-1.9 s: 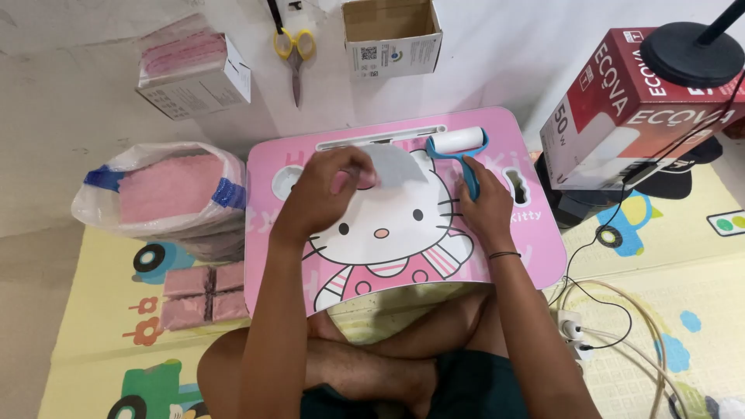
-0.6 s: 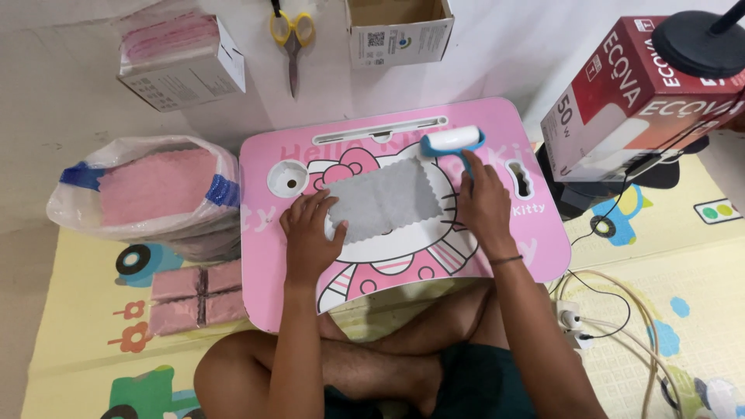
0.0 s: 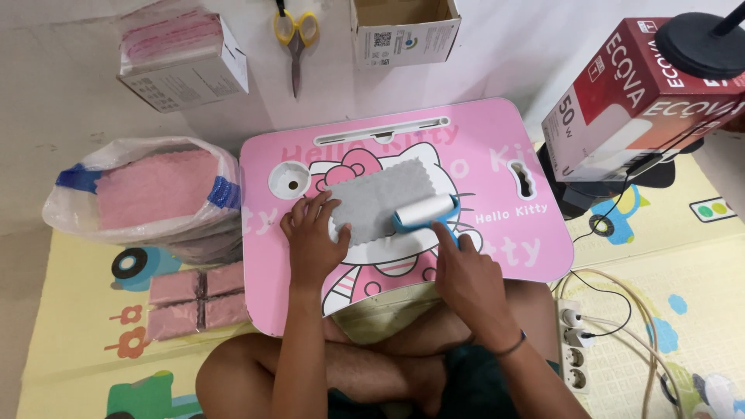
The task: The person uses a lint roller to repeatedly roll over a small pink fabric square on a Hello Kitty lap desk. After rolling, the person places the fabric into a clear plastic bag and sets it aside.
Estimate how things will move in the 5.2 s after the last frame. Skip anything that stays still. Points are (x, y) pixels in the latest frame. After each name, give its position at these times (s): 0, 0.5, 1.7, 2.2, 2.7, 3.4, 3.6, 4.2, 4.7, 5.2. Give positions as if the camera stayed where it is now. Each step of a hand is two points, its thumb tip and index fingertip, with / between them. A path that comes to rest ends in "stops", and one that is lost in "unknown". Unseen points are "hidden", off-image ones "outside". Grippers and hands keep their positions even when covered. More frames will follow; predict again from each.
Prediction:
blue lint roller with white roll: (428, 220) (414, 189) (452, 234) (409, 170) (429, 222) (367, 176) (376, 197) (370, 227) (351, 200) (354, 246)
left hand: (345, 225)/(339, 204) (345, 227)/(340, 205) (344, 226)/(339, 207) (346, 228)/(338, 204) (345, 228)/(336, 202) (346, 229)/(335, 201) (345, 228)/(335, 202) (328, 221)/(330, 198) (307, 213)/(314, 191) (276, 219)/(300, 192)
right hand: (444, 257)/(434, 225) (430, 224)/(420, 200) (473, 272)/(463, 244) (421, 193)/(415, 175) (443, 259)/(436, 230) (381, 204)/(372, 184) (394, 230)/(384, 207) (386, 247)/(380, 233) (365, 214)/(357, 202) (353, 290)/(356, 256)

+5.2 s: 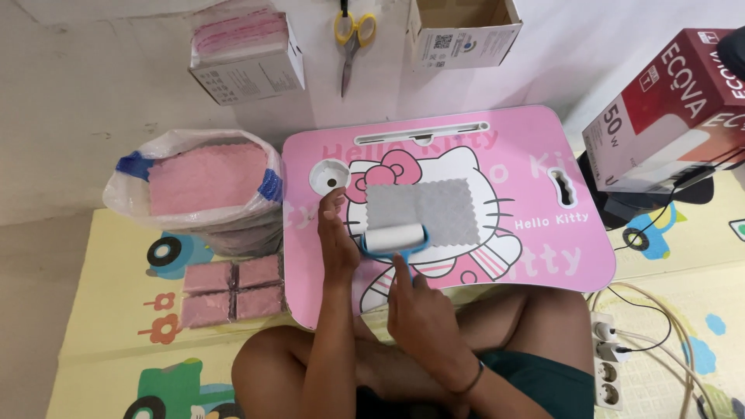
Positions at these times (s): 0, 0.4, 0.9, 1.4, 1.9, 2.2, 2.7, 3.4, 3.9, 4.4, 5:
blue lint roller with white roll: (395, 246) (385, 195) (386, 180) (497, 180) (429, 206) (407, 211) (491, 205) (425, 231) (518, 167) stops
pink and gray fabric cloth with zigzag edges: (420, 215) (420, 215) (421, 215) (425, 216) (423, 227) (426, 230) (421, 224) (417, 221) (423, 222) (436, 211) (432, 201)
left hand: (324, 214)/(343, 189) (321, 209)/(342, 189) (373, 216)/(359, 196) (371, 220)/(375, 203) (366, 230)/(370, 200) (367, 218)/(368, 201) (369, 215)/(370, 202) (377, 214)/(370, 198) (375, 214)/(368, 207) (406, 202)/(410, 194) (418, 204)/(412, 198)
right hand: (392, 289)/(397, 255) (384, 232)/(385, 204) (422, 182)/(403, 170) (544, 176)/(519, 171) (473, 196)/(441, 194) (451, 202)/(424, 199) (541, 195)/(509, 197) (479, 226)/(447, 223) (538, 201)/(533, 174) (438, 214)/(424, 171) (435, 188)/(434, 187)

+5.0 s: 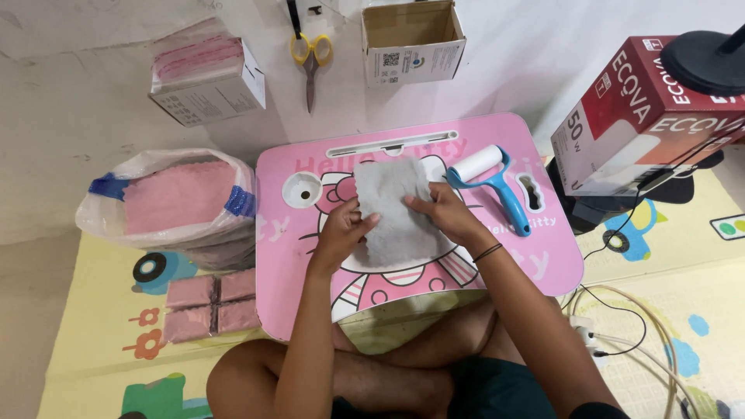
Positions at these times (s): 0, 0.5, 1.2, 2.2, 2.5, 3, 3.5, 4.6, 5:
blue lint roller with white roll: (484, 173) (484, 173) (484, 173) (484, 173) (484, 173) (484, 173) (484, 173) (430, 204) (385, 215)
pink and gray fabric cloth with zigzag edges: (396, 212) (392, 220) (391, 230) stops
left hand: (382, 215)/(379, 209) (362, 212)/(361, 208) (350, 227)/(361, 209) (351, 222)/(359, 224) (351, 223)/(359, 224) (347, 209)/(359, 201) (357, 214)/(358, 204) (352, 210)/(355, 203) (343, 211)/(352, 201)
right hand: (399, 199)/(399, 198) (412, 208)/(402, 198) (425, 216)/(408, 209) (426, 215)/(415, 218) (427, 215)/(417, 219) (432, 217)/(417, 215) (438, 205)/(426, 193) (458, 196)/(439, 194) (426, 215)/(398, 207)

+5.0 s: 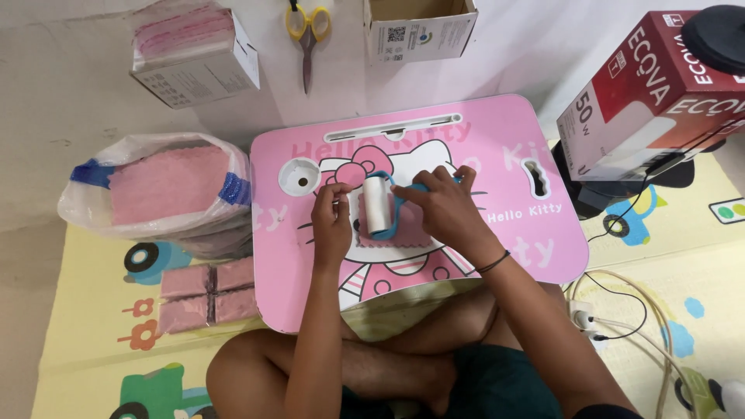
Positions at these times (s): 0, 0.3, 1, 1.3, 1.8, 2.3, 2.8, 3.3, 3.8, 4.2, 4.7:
blue lint roller with white roll: (385, 203) (387, 203) (442, 206) (446, 203) (376, 224) (384, 223) (454, 210) (424, 195) (436, 228) (426, 214) (407, 186)
left hand: (341, 199)/(350, 189) (339, 198)/(349, 188) (368, 214)/(380, 202) (377, 224)/(381, 202) (342, 198)/(350, 186) (349, 201)/(354, 188) (364, 216)/(375, 209) (380, 219)/(383, 203) (378, 217)/(381, 204) (361, 211)/(368, 202) (357, 209)/(363, 202)
right hand: (428, 203)/(399, 194) (427, 202)/(400, 195) (481, 211)/(461, 199) (478, 199)/(457, 194) (413, 219)/(393, 220) (419, 219)/(404, 217) (493, 211)/(474, 203) (442, 220)/(438, 194) (452, 258)/(446, 237) (442, 241)/(434, 224) (424, 208)/(416, 194)

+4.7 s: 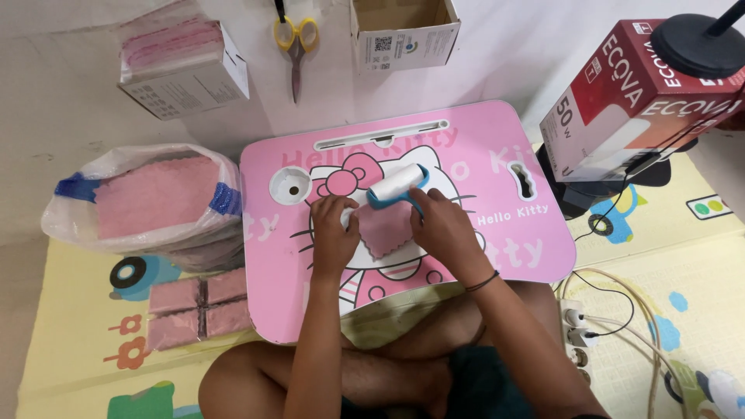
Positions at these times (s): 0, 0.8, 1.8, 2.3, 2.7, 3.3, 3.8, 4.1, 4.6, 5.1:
blue lint roller with white roll: (400, 191) (387, 221) (396, 237) (380, 214) (378, 186) (384, 211) (442, 188) (415, 220) (410, 226) (461, 160)
left hand: (351, 215)/(357, 208) (338, 208)/(351, 200) (334, 200)/(341, 193) (334, 204)/(339, 198) (345, 216)/(342, 205) (349, 217)/(346, 197) (351, 219)/(357, 204) (349, 217)/(356, 205) (363, 220)/(364, 212) (357, 213)/(359, 208)
right hand: (418, 211)/(410, 199) (405, 242)/(398, 228) (409, 267)/(404, 248) (392, 237)/(388, 219) (398, 205)/(395, 178) (410, 197)/(398, 197) (472, 180)/(462, 180) (444, 208)/(427, 213) (444, 219)/(430, 218) (482, 183)/(477, 166)

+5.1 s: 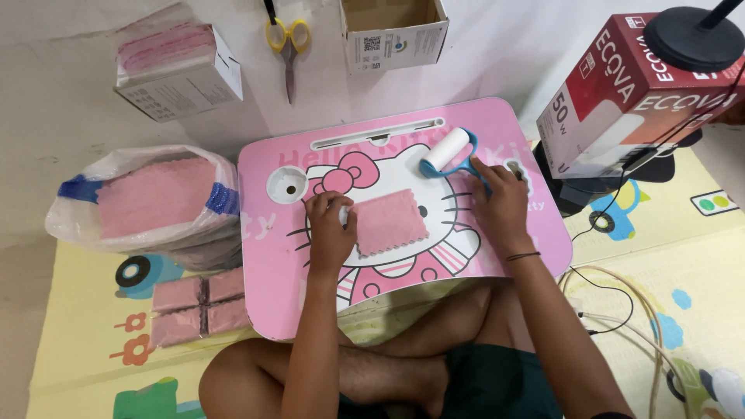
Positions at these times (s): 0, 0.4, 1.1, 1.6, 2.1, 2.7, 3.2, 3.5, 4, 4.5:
blue lint roller with white roll: (454, 157) (452, 155) (451, 156) (451, 158) (429, 186) (411, 236) (410, 233) (398, 208) (412, 238) (390, 196)
pink and gray fabric cloth with zigzag edges: (389, 223) (390, 223) (377, 172) (371, 213) (381, 223) (375, 218) (377, 216) (376, 223) (377, 213) (374, 224)
left hand: (351, 211)/(353, 206) (350, 210)/(349, 208) (347, 161)/(345, 157) (351, 235)/(353, 217) (355, 241)/(358, 217) (357, 241)/(356, 215) (359, 240)/(356, 215) (358, 239)/(352, 211) stops
right hand: (475, 179)/(470, 163) (468, 182)/(468, 160) (468, 184)/(467, 159) (470, 187)/(468, 161) (444, 218)/(440, 189) (427, 277)/(416, 242) (424, 272)/(416, 239) (415, 240)/(403, 211) (429, 279)/(419, 244) (406, 229)/(395, 201)

